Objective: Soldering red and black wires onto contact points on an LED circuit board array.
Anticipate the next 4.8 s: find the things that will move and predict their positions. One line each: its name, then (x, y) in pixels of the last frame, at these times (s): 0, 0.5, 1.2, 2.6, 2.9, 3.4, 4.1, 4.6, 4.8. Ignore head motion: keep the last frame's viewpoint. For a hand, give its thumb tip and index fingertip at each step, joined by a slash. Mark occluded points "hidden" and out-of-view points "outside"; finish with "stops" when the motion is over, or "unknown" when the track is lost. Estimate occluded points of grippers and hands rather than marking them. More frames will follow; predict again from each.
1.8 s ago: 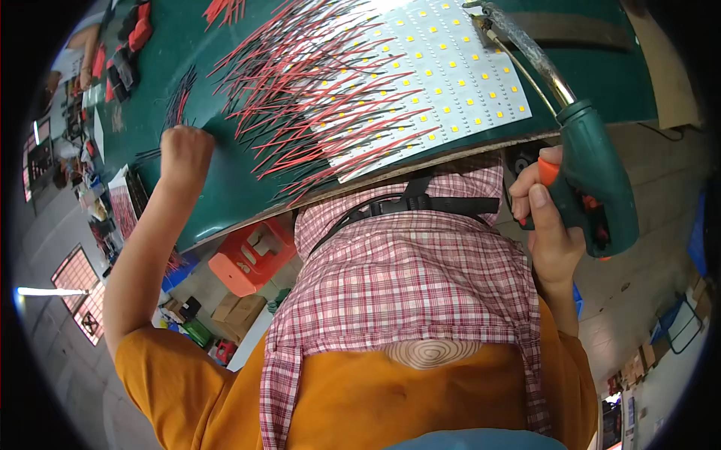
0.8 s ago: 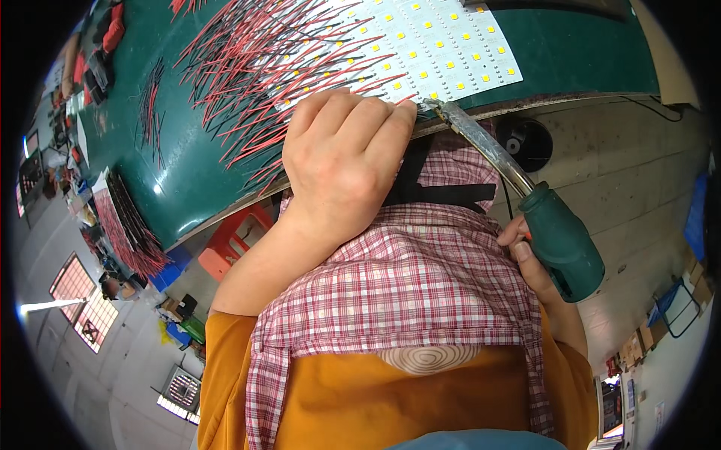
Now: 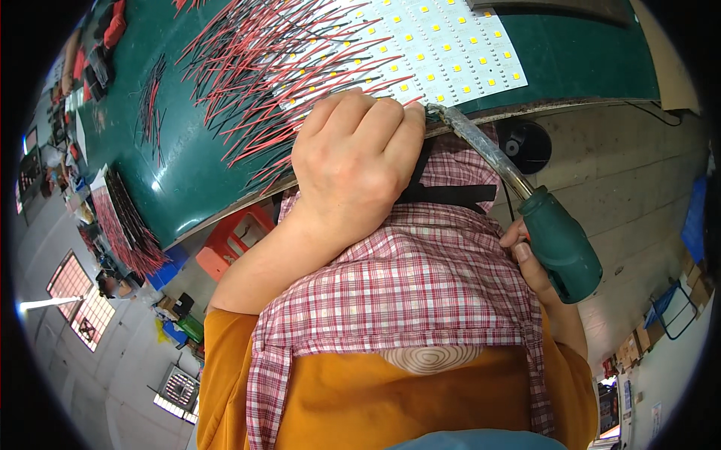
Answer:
green soldering gun: (543, 209) (553, 203) (542, 197) (550, 187) (547, 187) (557, 188) (549, 173) (556, 174) (555, 162)
small bunch of black wires: hidden hidden hidden hidden hidden hidden (395, 71) (359, 57) (345, 52)
left hand: (399, 122)/(414, 108) (403, 128)/(411, 112) (394, 116)/(403, 96) (388, 105)/(395, 86) (388, 106)/(395, 85) (387, 107)/(395, 87) (368, 91)/(381, 66) (374, 96)/(383, 74) (374, 94)/(386, 72)
right hand: (517, 242)/(515, 225) (517, 239)/(514, 228) (508, 238)/(508, 223) (510, 230)/(506, 229) (511, 233)/(507, 231) (516, 237)/(519, 207) (511, 223)/(506, 216) (516, 227)/(511, 208) (518, 224)/(521, 180)

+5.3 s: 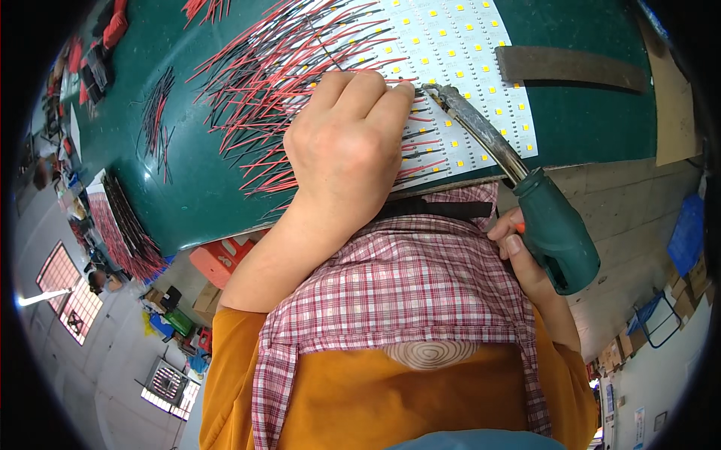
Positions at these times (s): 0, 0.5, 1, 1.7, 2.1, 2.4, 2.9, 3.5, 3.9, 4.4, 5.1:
green soldering gun: (537, 190) (540, 191) (544, 197) (571, 193) (534, 186) (539, 193) (541, 183) (530, 179) (531, 180) (546, 177) (589, 143)
small bunch of black wires: (344, 73) (339, 74) (422, 104) (415, 92) (410, 85) (409, 83) (407, 78) (407, 72) (406, 74) hidden hidden
left hand: (386, 111)/(401, 92) (392, 112)/(400, 95) (402, 125)/(407, 105) (380, 108)/(394, 91) (379, 114)/(394, 92) (387, 123)/(400, 100) (379, 103)/(396, 87) (378, 102)/(391, 83) (376, 104)/(389, 88) (383, 109)/(396, 89) (271, 46)/(276, 29)
right hand: (503, 235)/(500, 228) (504, 238)/(504, 218) (509, 241)/(512, 211) (531, 230)/(534, 202) (501, 228)/(498, 229) (496, 239)/(495, 215) (502, 231)/(497, 221) (495, 223)/(490, 217) (498, 224)/(495, 213) (507, 223)/(500, 213) (546, 197)/(547, 155)

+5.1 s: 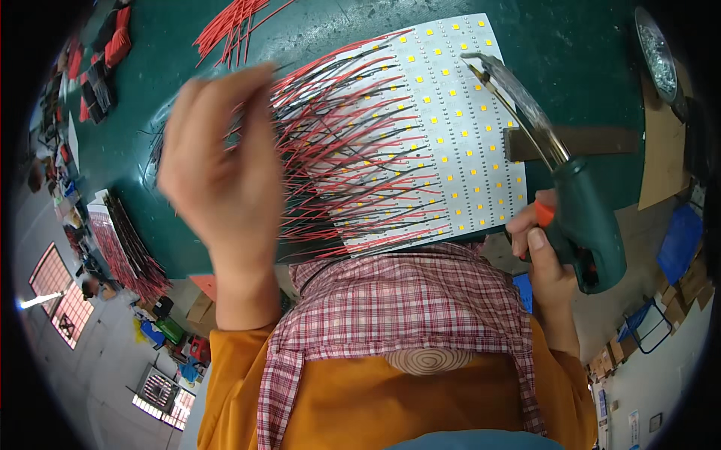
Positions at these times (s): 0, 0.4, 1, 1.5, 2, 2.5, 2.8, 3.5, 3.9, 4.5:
green soldering gun: (573, 180) (552, 163) (550, 184) (542, 184) (567, 185) (562, 182) (568, 198) (562, 184) (559, 189) (537, 243)
large bundle of red wires: (231, 27) (231, 27) (231, 27) (231, 27) (231, 27) (235, 7) (240, 3) (209, 10) (216, 17) (216, 31)
small bunch of red wires: hidden hidden hidden hidden hidden hidden hidden (151, 27) (159, 50) (435, 196)
left hand: (282, 91)/(288, 77) (379, 60)/(381, 54) (399, 81)/(396, 76) (399, 78)/(399, 73) (403, 80)/(399, 75) (255, 9)/outside outside (214, 33)/(213, 39) (216, 52)/(216, 60) (413, 188)/(423, 173)
right hand: (531, 231)/(534, 191) (516, 215)/(514, 189) (507, 236)/(506, 229) (505, 234)/(502, 229) (522, 232)/(529, 195) (525, 231)/(531, 197) (526, 241)/(534, 209) (518, 228)/(525, 196) (516, 231)/(524, 198) (501, 276)/(503, 249)

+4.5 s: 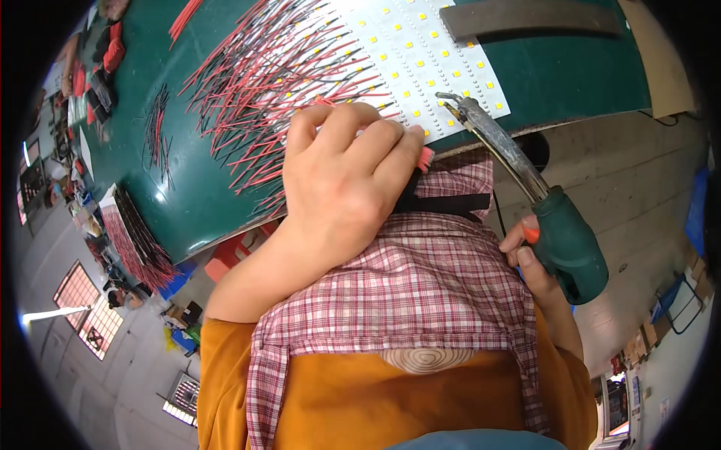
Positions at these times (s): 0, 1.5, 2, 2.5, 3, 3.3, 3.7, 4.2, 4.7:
green soldering gun: (554, 208) (546, 200) (534, 197) (544, 188) (532, 191) (543, 186) (538, 178) (547, 179) (538, 175)
small bunch of red wires: (424, 157) (408, 115) (414, 110) (404, 98) (409, 103) (412, 105) (404, 91) (406, 93) (399, 83)
left hand: (397, 151)/(405, 132) (387, 127)/(394, 109) (384, 116)/(403, 103) (379, 114)/(392, 94) (379, 118)/(393, 98) (383, 121)/(395, 102) (377, 106)/(389, 87) (380, 106)/(387, 92) (371, 102)/(384, 80)
right hand: (518, 250)/(516, 219) (512, 240)/(514, 203) (505, 234)/(508, 209) (510, 232)/(511, 207) (505, 229)/(507, 212) (508, 230)/(502, 220) (502, 223)/(498, 217) (507, 227)/(503, 206) (505, 223)/(498, 214)

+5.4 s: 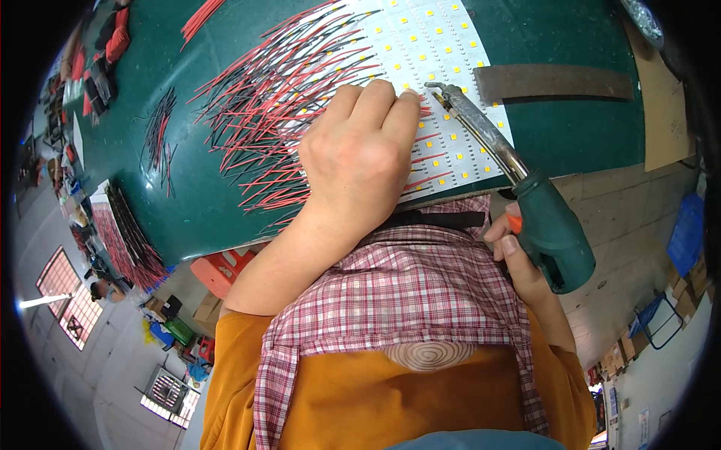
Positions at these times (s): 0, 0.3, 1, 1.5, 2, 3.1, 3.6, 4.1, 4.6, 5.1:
green soldering gun: (535, 192) (536, 190) (542, 191) (535, 188) (544, 191) (545, 179) (543, 186) (537, 191) (551, 179) (541, 174)
small bunch of red wires: (424, 107) (415, 97) (417, 97) (413, 96) (416, 98) (390, 53) (415, 77) (421, 84) (423, 88) (413, 67)
left hand: (395, 123)/(406, 103) (387, 112)/(401, 93) (388, 120)/(402, 99) (389, 102)/(398, 88) (390, 108)/(399, 94) (351, 92)/(374, 55) (384, 99)/(401, 82) (393, 109)/(403, 89) (393, 104)/(403, 84) (380, 92)/(395, 73)
right hand: (503, 237)/(499, 213) (499, 235)/(493, 224) (501, 235)/(496, 228) (493, 234)/(489, 229) (504, 236)/(499, 230) (507, 229)/(499, 223) (506, 233)/(501, 218) (503, 236)/(499, 229) (510, 232)/(510, 199) (502, 228)/(496, 225)

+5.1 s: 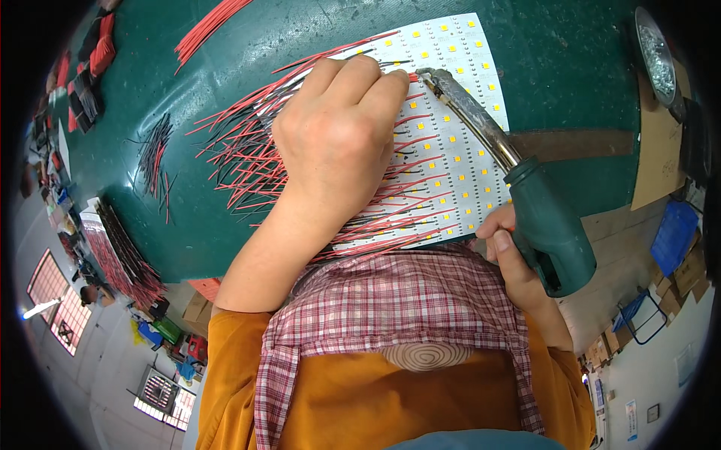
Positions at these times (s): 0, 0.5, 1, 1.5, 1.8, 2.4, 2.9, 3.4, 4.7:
green soldering gun: (530, 183) (538, 183) (540, 158) (536, 163) (528, 164) (535, 147) (527, 147) (557, 145) (541, 134)
small bunch of red wires: (411, 78) (412, 81) (402, 56) (407, 60) (408, 62) (399, 45) (403, 42) (400, 33) (397, 28)
left hand: (377, 102)/(393, 84) (378, 101)/(395, 85) (372, 74)/(385, 60) (373, 79)/(389, 65) (372, 83)/(390, 67) (367, 64)/(381, 51) (371, 57)/(392, 46) (368, 61)/(380, 46) (367, 52)/(378, 39)
right hand: (490, 233)/(485, 231) (500, 235)/(500, 205) (500, 216)/(493, 212) (496, 224)/(490, 218) (492, 226)/(485, 216) (498, 209)/(490, 203) (495, 211)/(487, 199) (512, 207)/(513, 171) (506, 199)/(500, 186)

